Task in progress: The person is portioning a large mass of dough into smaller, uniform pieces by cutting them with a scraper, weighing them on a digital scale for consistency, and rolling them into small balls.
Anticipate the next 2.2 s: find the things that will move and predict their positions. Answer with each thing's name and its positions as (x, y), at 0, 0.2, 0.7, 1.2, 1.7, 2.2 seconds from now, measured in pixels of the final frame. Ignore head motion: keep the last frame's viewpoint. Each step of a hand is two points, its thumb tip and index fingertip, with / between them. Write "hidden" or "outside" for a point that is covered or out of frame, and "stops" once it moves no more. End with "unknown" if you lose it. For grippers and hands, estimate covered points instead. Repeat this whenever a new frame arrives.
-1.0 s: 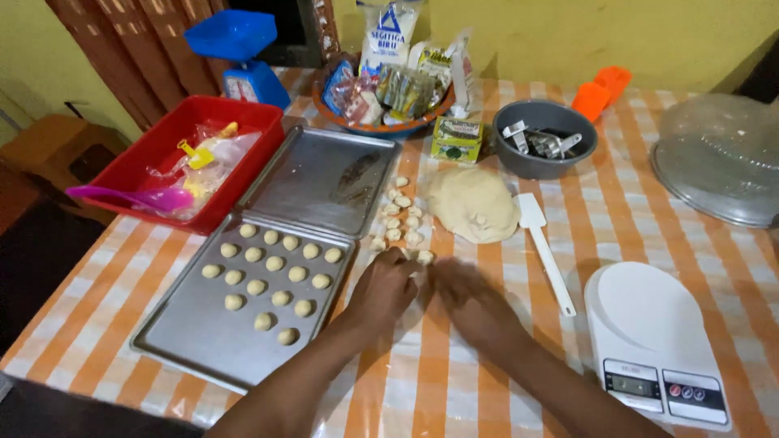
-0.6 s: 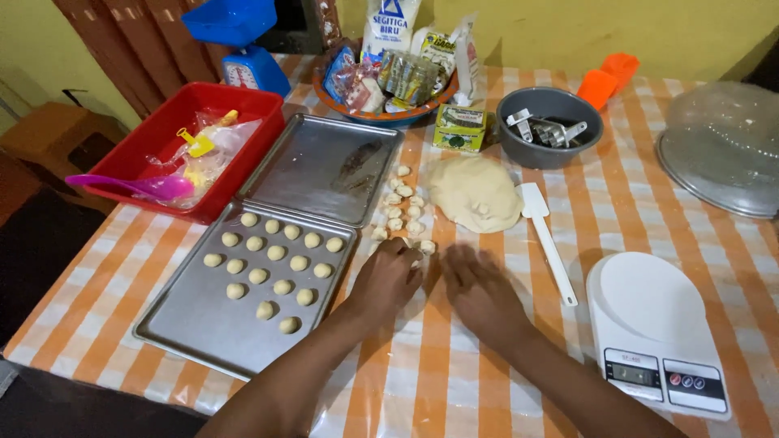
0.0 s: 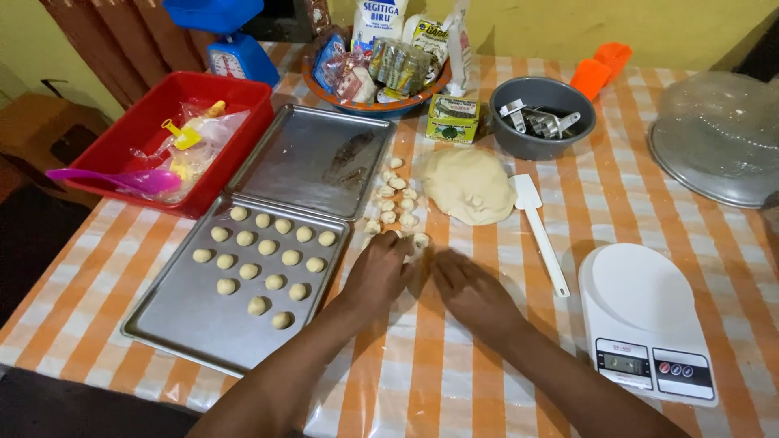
small dough piece: (421, 240) (421, 240) (421, 240) (421, 240) (421, 238) (409, 224)
left hand: (408, 264)/(410, 253) (403, 260)/(407, 250) (411, 266)/(411, 256) (411, 266)/(412, 256) (413, 248)/(413, 240) (401, 225)/(417, 213)

